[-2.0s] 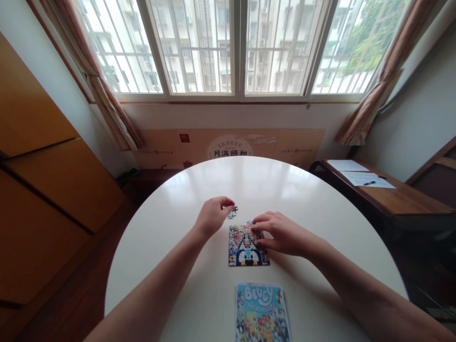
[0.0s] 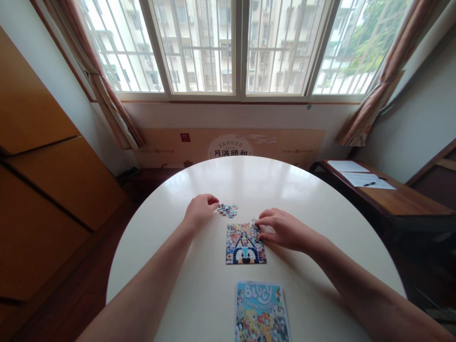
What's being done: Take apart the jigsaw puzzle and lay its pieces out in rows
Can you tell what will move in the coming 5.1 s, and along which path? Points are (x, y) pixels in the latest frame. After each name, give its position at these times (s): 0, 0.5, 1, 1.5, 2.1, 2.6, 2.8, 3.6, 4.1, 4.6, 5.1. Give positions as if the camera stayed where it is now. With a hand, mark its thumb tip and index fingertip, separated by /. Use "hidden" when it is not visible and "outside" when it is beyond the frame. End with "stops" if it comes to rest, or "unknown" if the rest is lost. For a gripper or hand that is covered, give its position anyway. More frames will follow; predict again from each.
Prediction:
small jigsaw piece: (254, 221) (255, 221) (256, 220) (253, 216) (222, 204) hidden hidden hidden hidden hidden hidden
small jigsaw piece: hidden hidden hidden hidden (231, 226) (231, 226) (231, 226) (231, 224) (232, 224) (221, 210) hidden
left hand: (218, 204)/(219, 204) (243, 220)/(244, 220) (250, 230)/(256, 231) (249, 221)/(253, 215) (221, 202)/(223, 200) (223, 202)/(227, 200) (229, 218)/(232, 219) (231, 230)/(234, 227) (231, 225)/(234, 225) (219, 210)/(219, 209) (231, 215)/(233, 215)
right hand: (260, 237)/(254, 229) (257, 221)/(254, 218) (258, 219)/(255, 219) (255, 216)/(253, 211) (259, 221)/(253, 221) (255, 237)/(244, 231) (254, 245)/(242, 235) (247, 255)/(235, 239) (248, 256)/(235, 240) (248, 256)/(236, 240) (248, 252)/(237, 236)

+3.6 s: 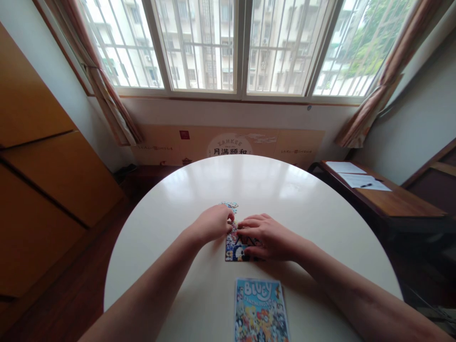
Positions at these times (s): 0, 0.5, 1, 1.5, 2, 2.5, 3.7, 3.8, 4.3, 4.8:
small jigsaw piece: (230, 222) (232, 222) (220, 208) hidden hidden hidden hidden hidden hidden hidden
small jigsaw piece: hidden hidden hidden (235, 223) (235, 221) (229, 207) hidden hidden hidden hidden
small jigsaw piece: hidden hidden hidden hidden hidden (241, 224) (241, 222) (241, 222) (229, 203) hidden
left hand: (231, 228)/(233, 225) (230, 223)/(233, 223) (219, 208)/(218, 207) (231, 213)/(233, 213) (236, 224)/(238, 223) (228, 207)/(230, 207) (241, 224)/(243, 224) (240, 225)/(242, 223) (227, 205)/(229, 205) (227, 203)/(228, 204)
right hand: (247, 253)/(235, 237) (247, 253)/(235, 237) (247, 254)/(236, 237) (247, 250)/(237, 234) (249, 251)/(238, 235) (248, 251)/(237, 236) (254, 243)/(249, 230) (254, 242)/(249, 229) (253, 243)/(248, 229) (256, 233)/(252, 225)

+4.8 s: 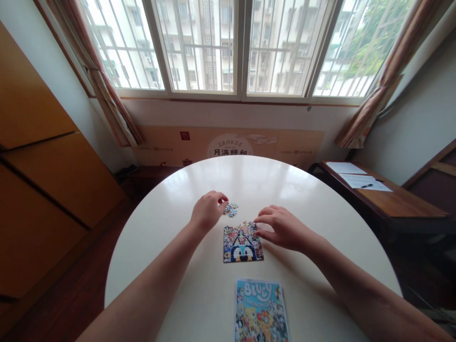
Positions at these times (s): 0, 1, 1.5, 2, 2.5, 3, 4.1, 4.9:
Bluey jigsaw puzzle: (242, 243) (242, 243) (243, 243) (242, 246) (242, 245) (243, 245) (236, 249) (252, 236)
small jigsaw piece: (245, 224) (246, 223) (247, 222) (234, 207) (219, 203) (214, 206) hidden hidden
left hand: (227, 203)/(228, 204) (246, 222)/(248, 221) (245, 221)/(248, 221) (232, 207)/(235, 207) (219, 202)/(219, 202) (213, 206)/(212, 206) (221, 221)/(228, 223) (232, 218)/(235, 218)
right hand: (256, 234)/(252, 226) (258, 240)/(253, 231) (258, 241)/(250, 231) (258, 241)/(251, 229) (257, 241)/(251, 231) (258, 241)/(253, 226) (257, 247)/(243, 227) (262, 236)/(254, 227)

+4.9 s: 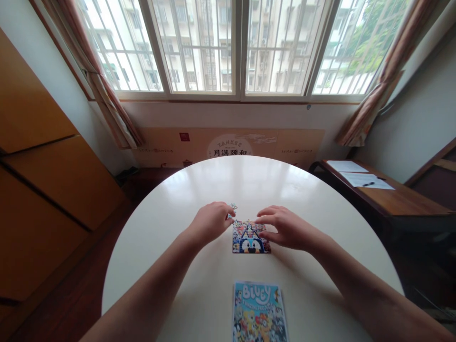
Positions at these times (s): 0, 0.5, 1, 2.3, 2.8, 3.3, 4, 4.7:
small jigsaw piece: (237, 223) (237, 227) (237, 226) (213, 208) hidden hidden hidden hidden
small jigsaw piece: hidden hidden hidden (241, 228) (242, 228) (243, 228) (214, 208) hidden
left hand: (231, 220)/(234, 220) (236, 227)/(238, 226) (236, 226)/(239, 222) (212, 207)/(213, 208) (241, 231)/(241, 229) (239, 230)/(241, 229) (216, 210)/(213, 208) (242, 227)/(244, 225)
right hand: (261, 237)/(253, 228) (254, 244)/(243, 233) (253, 245)/(244, 234) (252, 246)/(241, 230) (257, 245)/(249, 233) (256, 246)/(248, 233) (251, 245)/(245, 233) (255, 244)/(248, 235)

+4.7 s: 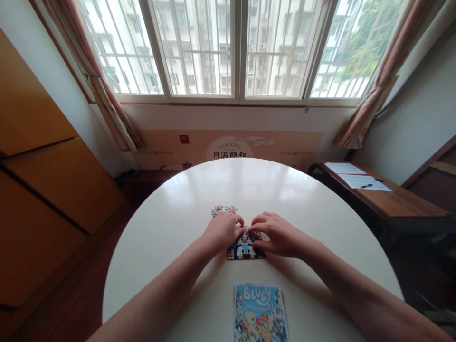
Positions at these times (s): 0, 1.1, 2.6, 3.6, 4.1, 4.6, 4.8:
small jigsaw piece: hidden hidden (246, 226) (245, 218) (218, 204) hidden hidden
left hand: (242, 229)/(244, 227) (241, 226)/(245, 223) (244, 224)/(244, 225) (240, 215)/(241, 219) (215, 202)/(216, 206) (233, 218)/(233, 220) (242, 234)/(238, 233)
right hand: (255, 246)/(248, 236) (256, 245)/(250, 237) (258, 241)/(254, 234) (257, 241)/(253, 233) (257, 242)/(252, 233) (258, 224)/(252, 216) (256, 228)/(251, 225)

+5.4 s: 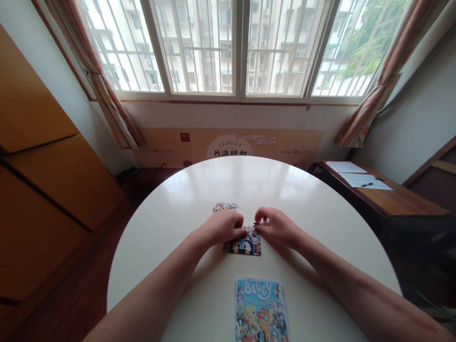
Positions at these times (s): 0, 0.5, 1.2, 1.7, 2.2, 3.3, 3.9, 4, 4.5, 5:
Bluey jigsaw puzzle: (242, 240) (242, 240) (241, 240) (252, 237) stops
small jigsaw piece: (256, 224) (254, 215) (226, 205) hidden hidden hidden hidden hidden hidden hidden
small jigsaw piece: hidden hidden hidden (238, 227) (238, 226) (238, 227) (216, 206) (216, 206) hidden hidden
left hand: (245, 233)/(239, 233) (250, 221)/(252, 215) (223, 205)/(225, 205) (226, 211)/(231, 212) (237, 229)/(237, 228) (237, 225)/(238, 229) (216, 206)/(214, 209) (217, 206)/(214, 210) (227, 205)/(228, 207) (243, 228)/(244, 226)
right hand: (258, 227)/(256, 223) (255, 215)/(254, 211) (252, 252)/(244, 246) (259, 246)/(254, 243) (253, 243)/(243, 232) (253, 244)/(243, 232) (253, 243)/(242, 231) (253, 244)/(242, 231) (252, 243)/(242, 231) (256, 236)/(252, 229)

